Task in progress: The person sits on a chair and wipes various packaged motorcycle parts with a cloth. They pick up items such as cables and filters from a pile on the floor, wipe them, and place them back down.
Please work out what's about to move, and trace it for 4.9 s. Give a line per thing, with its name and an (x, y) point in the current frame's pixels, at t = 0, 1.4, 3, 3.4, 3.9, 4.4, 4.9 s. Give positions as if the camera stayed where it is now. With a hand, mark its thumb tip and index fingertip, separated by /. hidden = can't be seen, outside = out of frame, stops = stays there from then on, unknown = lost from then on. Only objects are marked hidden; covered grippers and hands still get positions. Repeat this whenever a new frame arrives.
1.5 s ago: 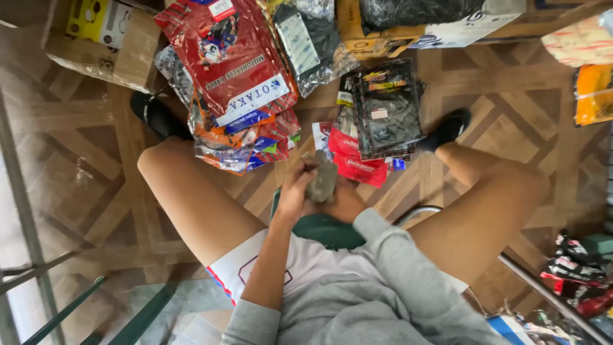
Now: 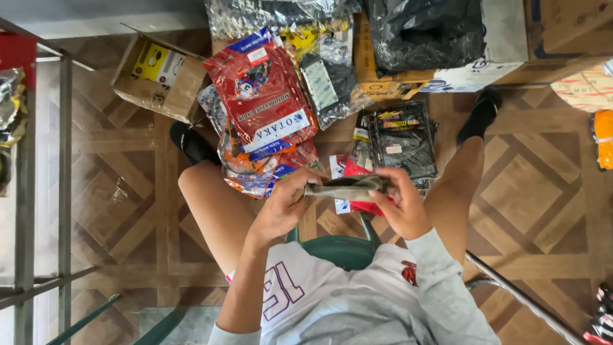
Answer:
gray-beige cloth: (349, 188) (359, 170) (345, 189) (346, 158) (351, 162) (374, 165) (368, 215)
left hand: (317, 193)/(325, 186) (324, 185)/(336, 174) (319, 202)/(326, 191) (321, 186)/(314, 168) (326, 182)/(309, 140) (351, 162)/(354, 124) (350, 185)/(351, 182)
right hand: (372, 195)/(376, 171) (404, 179)/(367, 170) (374, 198)/(370, 191) (370, 185)/(379, 155) (383, 177)/(391, 164) (381, 176)/(386, 162) (379, 228)/(380, 232)

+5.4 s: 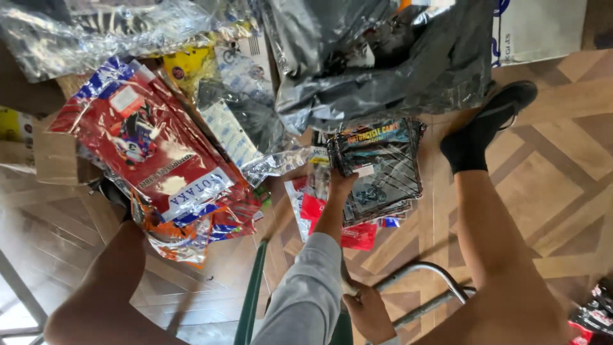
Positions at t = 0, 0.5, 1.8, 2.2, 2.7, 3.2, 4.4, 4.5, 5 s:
gray-beige cloth: (348, 286) (363, 266) (186, 295) (161, 299) (274, 175) (229, 204) (283, 181) (299, 179) (133, 281)
black motorcycle cable packet: (379, 171) (352, 180) outside outside outside outside outside outside outside
left hand: (357, 174)/(345, 167) (350, 191)/(342, 188) (229, 273)/(225, 231) (222, 279)/(219, 238) (207, 298)/(201, 240) (223, 255)/(224, 222) (162, 264)/(161, 229) (142, 265)/(146, 228) (108, 265)/(136, 235)
right hand: (346, 298)/(343, 283) (381, 279)/(380, 279) (194, 337)/(181, 303) (157, 323)/(134, 287) (263, 159)/(284, 171) (211, 202)/(257, 196) (279, 204)/(293, 177) (295, 200)/(302, 176) (151, 301)/(140, 267)

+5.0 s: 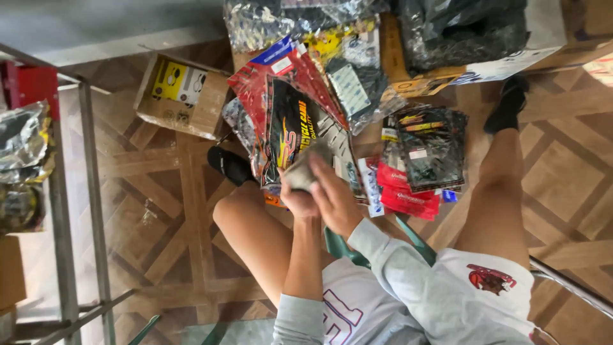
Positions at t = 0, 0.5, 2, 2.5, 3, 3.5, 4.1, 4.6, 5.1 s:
gray-beige cloth: (305, 170) (373, 129) (315, 188) (355, 94) (317, 163) (386, 222) (372, 225) (365, 227) (392, 215)
black motorcycle cable packet: (311, 144) (329, 146) (327, 148) (346, 169) (332, 153) (295, 162) (256, 104) (256, 111) (256, 111)
left hand: (277, 169)/(295, 153) (273, 171)/(301, 152) (292, 170)/(310, 163) (320, 181)/(324, 178) (311, 172)/(322, 169) (292, 176)/(281, 165) (276, 146)/(256, 118) (259, 118)/(238, 82) (279, 174)/(279, 159)
right hand: (313, 185)/(310, 161) (365, 137)/(376, 129) (319, 210)/(307, 181) (356, 109)/(357, 104) (323, 179)/(325, 150) (380, 211)/(383, 204) (366, 218)/(371, 211) (362, 221)/(365, 217) (393, 202)/(395, 209)

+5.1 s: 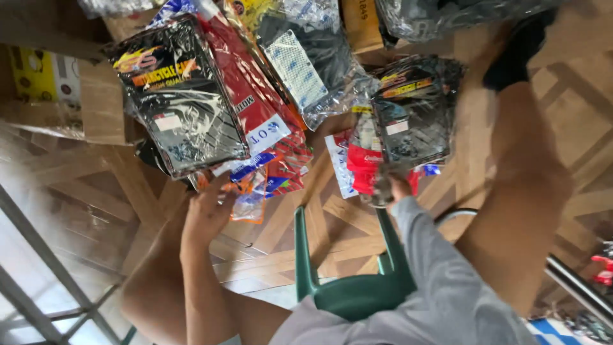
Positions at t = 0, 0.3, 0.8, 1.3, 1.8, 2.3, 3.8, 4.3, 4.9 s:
gray-beige cloth: (385, 185) (407, 190) (407, 175) (380, 194) (382, 194) (379, 176) (398, 184) (465, 192) (271, 204)
black motorcycle cable packet: (412, 117) (426, 129) (431, 112) (398, 117) (398, 121) (397, 124) (365, 168) (303, 211) (336, 248)
left hand: (234, 197)/(230, 177) (257, 191)/(256, 174) (272, 199)/(271, 179) (273, 205)/(274, 191) (279, 209)/(280, 191) (274, 203)/(276, 186) (290, 180)/(284, 166) (275, 218)/(273, 201) (318, 235)/(311, 200)
right hand: (385, 172)/(388, 177) (405, 170)/(408, 174) (415, 163)/(412, 162) (380, 183)/(387, 183) (385, 179)/(395, 185) (383, 175)/(382, 172) (373, 180)/(389, 172) (455, 183)/(469, 173) (268, 234)/(257, 197)

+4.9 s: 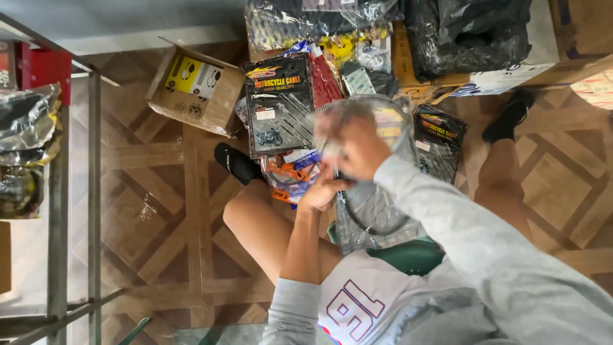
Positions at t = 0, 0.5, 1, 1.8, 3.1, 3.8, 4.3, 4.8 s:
gray-beige cloth: (333, 134) (353, 111) (415, 109) (325, 187) (377, 159) (324, 159) (370, 159) (342, 237)
black motorcycle cable packet: (374, 172) (377, 173) (373, 151) (356, 149) (366, 140) (353, 149) (326, 142) (303, 132)
left hand: (351, 189)/(350, 160) (352, 186)/(347, 151) (347, 181)/(344, 159) (326, 170)/(315, 157) (311, 144)/(320, 150) (337, 174)/(329, 158) (314, 156)/(306, 147) (274, 148)/(266, 143)
right hand: (325, 159)/(325, 128) (352, 128)/(352, 103) (402, 109)/(408, 116) (337, 191)/(318, 172) (382, 177)/(381, 164) (326, 170)/(331, 139) (362, 166)/(363, 159) (356, 236)/(348, 227)

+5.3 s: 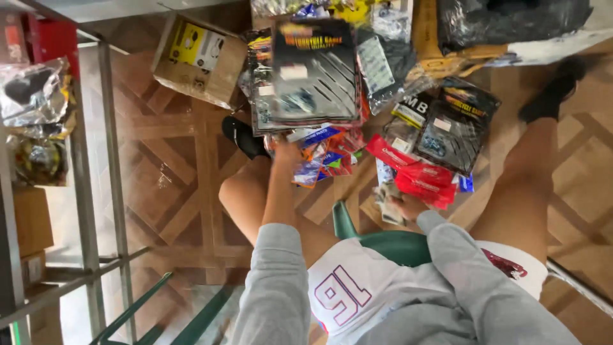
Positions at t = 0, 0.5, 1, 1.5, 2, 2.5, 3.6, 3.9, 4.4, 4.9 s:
gray-beige cloth: (389, 203) (421, 198) (422, 180) (440, 181) (419, 184) (435, 209) (337, 100) (330, 128) (404, 55) (460, 72)
black motorcycle cable packet: (314, 75) (328, 83) stops
black motorcycle cable packet: (456, 125) (456, 125) (465, 136) (472, 139) (444, 152) (368, 133) (370, 144) (361, 140) (377, 153) (354, 123)
left hand: (297, 150)/(293, 151) (331, 166)/(332, 154) (332, 175)/(336, 166) (340, 173)/(345, 163) (360, 147)/(381, 164) (331, 148)/(309, 129) (357, 167)/(344, 121) (358, 166)/(350, 134) (348, 178)/(355, 145) (330, 138)/(329, 122)
right hand: (387, 199)/(400, 213) (419, 174)/(409, 187) (426, 166)/(433, 179) (457, 166)/(456, 175) (435, 155)/(435, 155) (433, 184)/(435, 195) (337, 128)/(331, 85) (331, 158)/(314, 124) (398, 64)/(417, 69) (456, 73)/(458, 69)

